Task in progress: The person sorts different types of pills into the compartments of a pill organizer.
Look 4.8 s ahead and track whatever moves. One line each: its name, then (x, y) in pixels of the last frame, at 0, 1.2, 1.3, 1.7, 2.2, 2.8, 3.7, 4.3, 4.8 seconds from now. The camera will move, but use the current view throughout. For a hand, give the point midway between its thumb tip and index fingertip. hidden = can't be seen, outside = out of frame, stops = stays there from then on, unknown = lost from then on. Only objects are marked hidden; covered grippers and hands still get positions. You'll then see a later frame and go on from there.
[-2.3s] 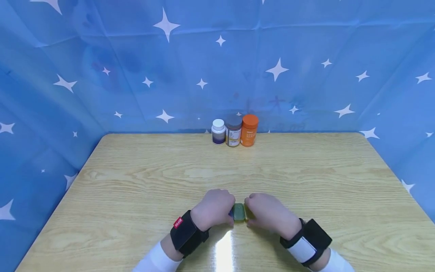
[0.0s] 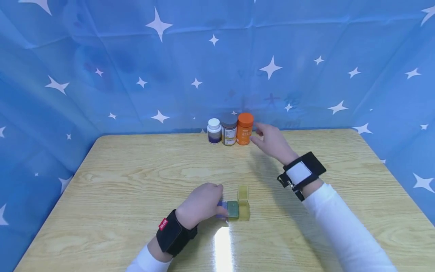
orange pill bottle: (244, 132) (236, 151) (233, 158) stops
orange bottle cap: (245, 119) (239, 137) (234, 144) stops
left hand: (223, 206) (213, 173) (213, 169) (218, 156) (234, 151) (240, 155) stops
right hand: (249, 131) (235, 142) (230, 148) (229, 152) (244, 150) (245, 141) (228, 147) (232, 140) (227, 146)

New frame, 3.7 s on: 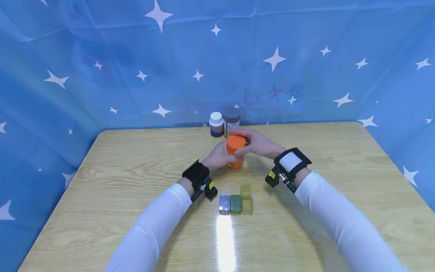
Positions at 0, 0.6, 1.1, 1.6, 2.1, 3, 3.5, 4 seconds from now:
orange bottle cap: (236, 141) (236, 141) (235, 141) (235, 141) (235, 141) (239, 135) (297, 151) (305, 165)
right hand: (231, 142) (235, 135) (230, 141) (227, 143) (233, 143) (232, 138) (291, 156) (302, 170)

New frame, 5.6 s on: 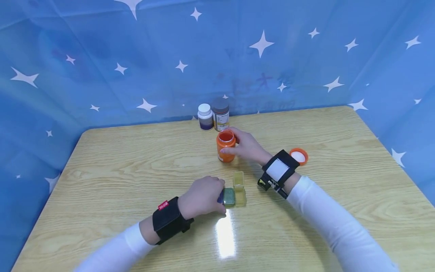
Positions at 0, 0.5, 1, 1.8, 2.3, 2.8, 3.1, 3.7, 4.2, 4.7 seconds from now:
orange pill bottle: (226, 147) (227, 148) (254, 157) (251, 192) (248, 190) (246, 190) (246, 189) (254, 169) (246, 146) (234, 144)
right hand: (220, 141) (222, 142) (246, 157) (248, 193) (245, 193) (245, 188) (245, 188) (246, 170) (241, 138) (230, 139)

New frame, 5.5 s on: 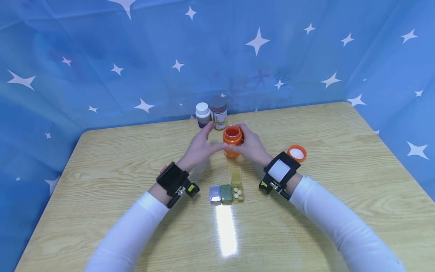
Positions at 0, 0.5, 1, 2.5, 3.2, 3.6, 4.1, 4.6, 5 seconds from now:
orange bottle cap: (296, 153) (296, 153) (296, 153) (255, 128) (230, 125) (230, 129) stops
left hand: (220, 133) (237, 132) (239, 135) (238, 136) (238, 135) (237, 136) stops
right hand: (228, 137) (231, 138) (234, 139) (254, 131) (228, 129) (228, 134) (226, 116) (224, 130) (226, 131)

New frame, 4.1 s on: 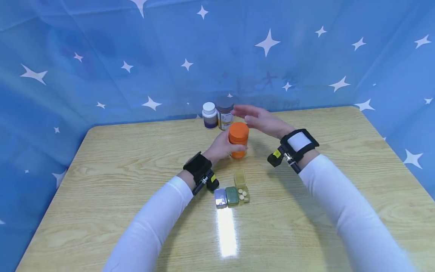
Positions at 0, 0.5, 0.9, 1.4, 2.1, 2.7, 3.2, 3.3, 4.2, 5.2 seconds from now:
right hand: (234, 117) (231, 130) (233, 131) (239, 114) (230, 131) (235, 130) (236, 120) (234, 126) (233, 133) (234, 139)

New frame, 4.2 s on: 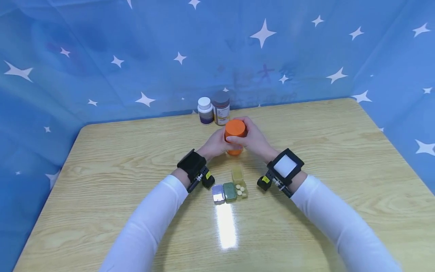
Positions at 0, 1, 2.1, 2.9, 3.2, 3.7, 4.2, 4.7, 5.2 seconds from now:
orange pill bottle: (235, 142) (235, 142) (234, 142) (309, 116) (311, 119) stops
orange bottle cap: (235, 127) (235, 128) (234, 128) (317, 102) (319, 105) stops
left hand: (240, 137) (238, 139) (236, 140) (220, 147) (218, 146) (223, 167) (225, 199) stops
right hand: (229, 129) (230, 135) (230, 136) (307, 108) (310, 112) (315, 104) (241, 162) (237, 188) (240, 200)

